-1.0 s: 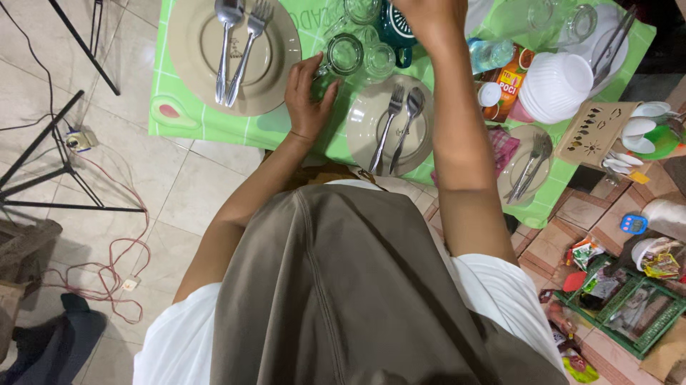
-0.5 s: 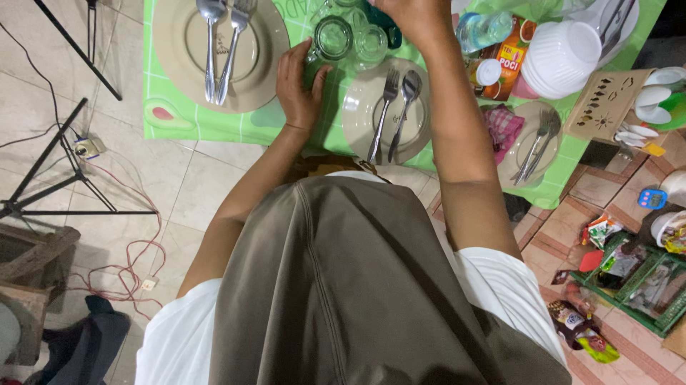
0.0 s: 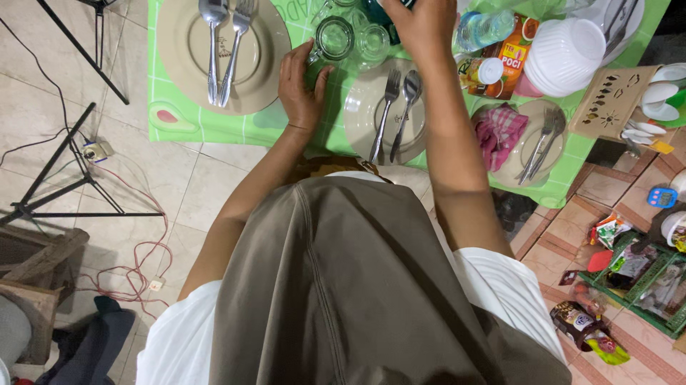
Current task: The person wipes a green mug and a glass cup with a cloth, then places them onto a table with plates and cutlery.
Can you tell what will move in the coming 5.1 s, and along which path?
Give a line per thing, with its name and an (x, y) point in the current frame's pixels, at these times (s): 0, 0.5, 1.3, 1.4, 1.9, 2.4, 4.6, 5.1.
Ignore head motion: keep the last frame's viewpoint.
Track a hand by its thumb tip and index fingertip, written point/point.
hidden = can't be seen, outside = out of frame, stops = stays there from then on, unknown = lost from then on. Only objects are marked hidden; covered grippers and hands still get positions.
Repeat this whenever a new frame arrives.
dark green mug: (381, 13) (387, 26) hidden hidden hidden hidden hidden hidden
left hand: (329, 65)/(310, 38) (329, 69)/(310, 46) (330, 68)/(311, 49) (329, 69)/(310, 49) (366, 131)/(358, 106) (383, 144)/(389, 108) (418, 143)/(413, 106) (423, 142)/(417, 108)
right hand: outside (361, 69)/(391, 37) (367, 81)/(398, 44) (367, 84)/(396, 48) (397, 115)/(431, 91) (401, 128)/(433, 104) unknown

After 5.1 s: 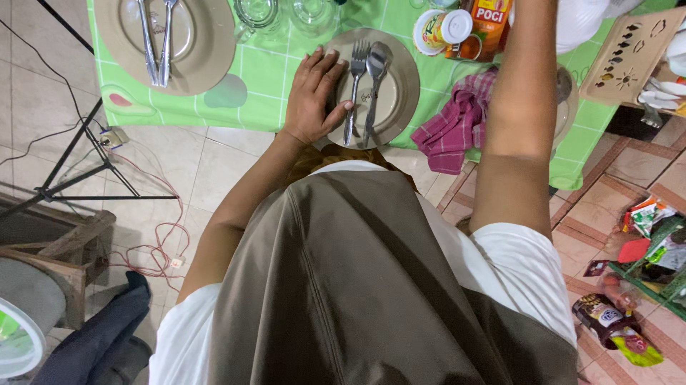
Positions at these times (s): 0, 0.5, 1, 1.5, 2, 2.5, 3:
clear glass cup: hidden (421, 28) (280, 99) (273, 89) (261, 83) stops
left hand: (352, 102)/(342, 61) (278, 80)/(262, 65) (258, 115)/(244, 86) (264, 106)/(255, 71) (258, 100)/(241, 66) (259, 97)/(240, 63) (261, 102)/(240, 68)

